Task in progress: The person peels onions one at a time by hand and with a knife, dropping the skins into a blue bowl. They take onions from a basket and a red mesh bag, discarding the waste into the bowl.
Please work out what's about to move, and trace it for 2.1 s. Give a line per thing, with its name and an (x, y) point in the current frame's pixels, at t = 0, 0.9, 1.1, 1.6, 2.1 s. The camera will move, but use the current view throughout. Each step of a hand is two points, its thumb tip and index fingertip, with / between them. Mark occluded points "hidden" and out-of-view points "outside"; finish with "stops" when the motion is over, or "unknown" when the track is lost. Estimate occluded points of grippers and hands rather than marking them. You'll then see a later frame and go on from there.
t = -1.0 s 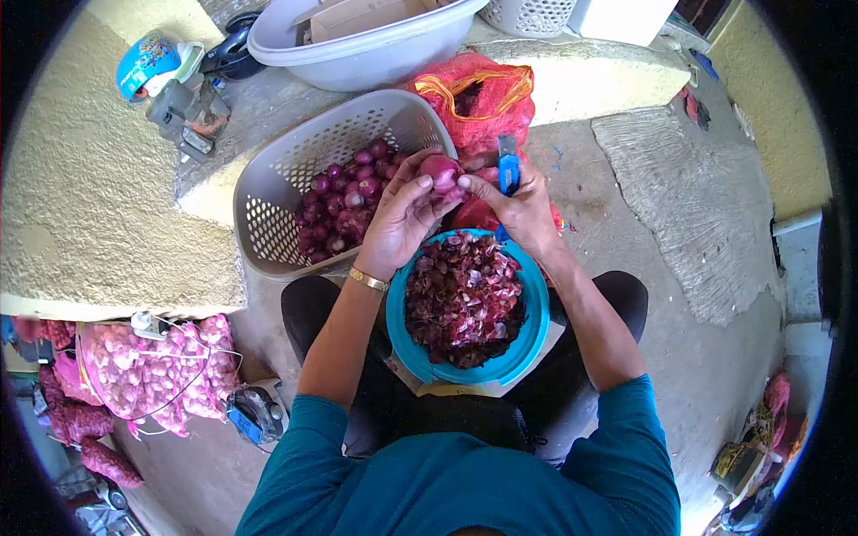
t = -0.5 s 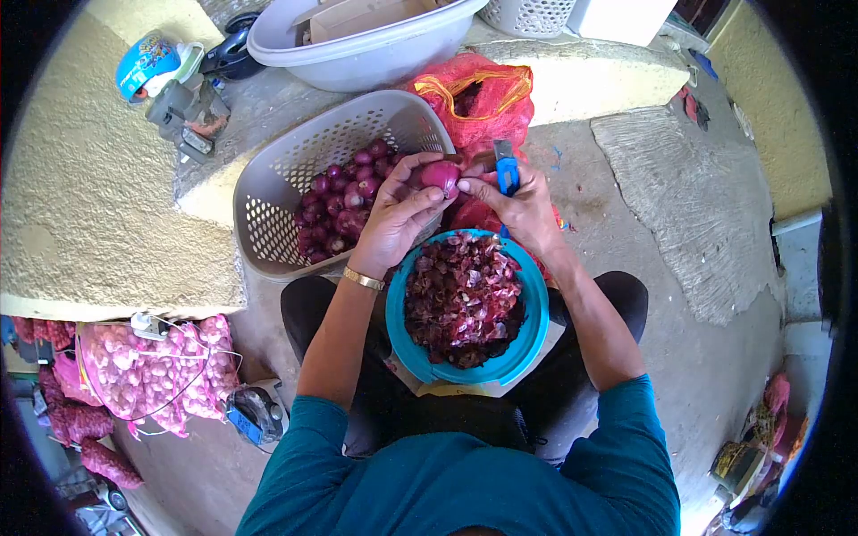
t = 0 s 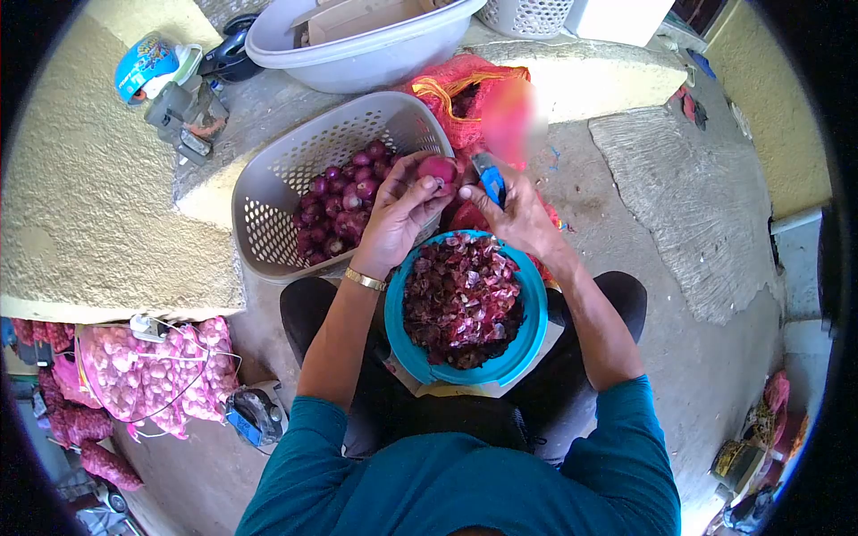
red onion: (437, 174) (432, 191) (424, 183) (426, 183) (427, 190)
left hand: (428, 178)/(432, 156) (420, 176)/(424, 176) (410, 171)/(418, 166) (409, 167)/(429, 162) (405, 166)/(432, 173)
right hand: (464, 192)/(468, 178) (447, 198)/(451, 177) (449, 209)/(456, 193) (441, 216)/(450, 200) (447, 195)/(451, 183)

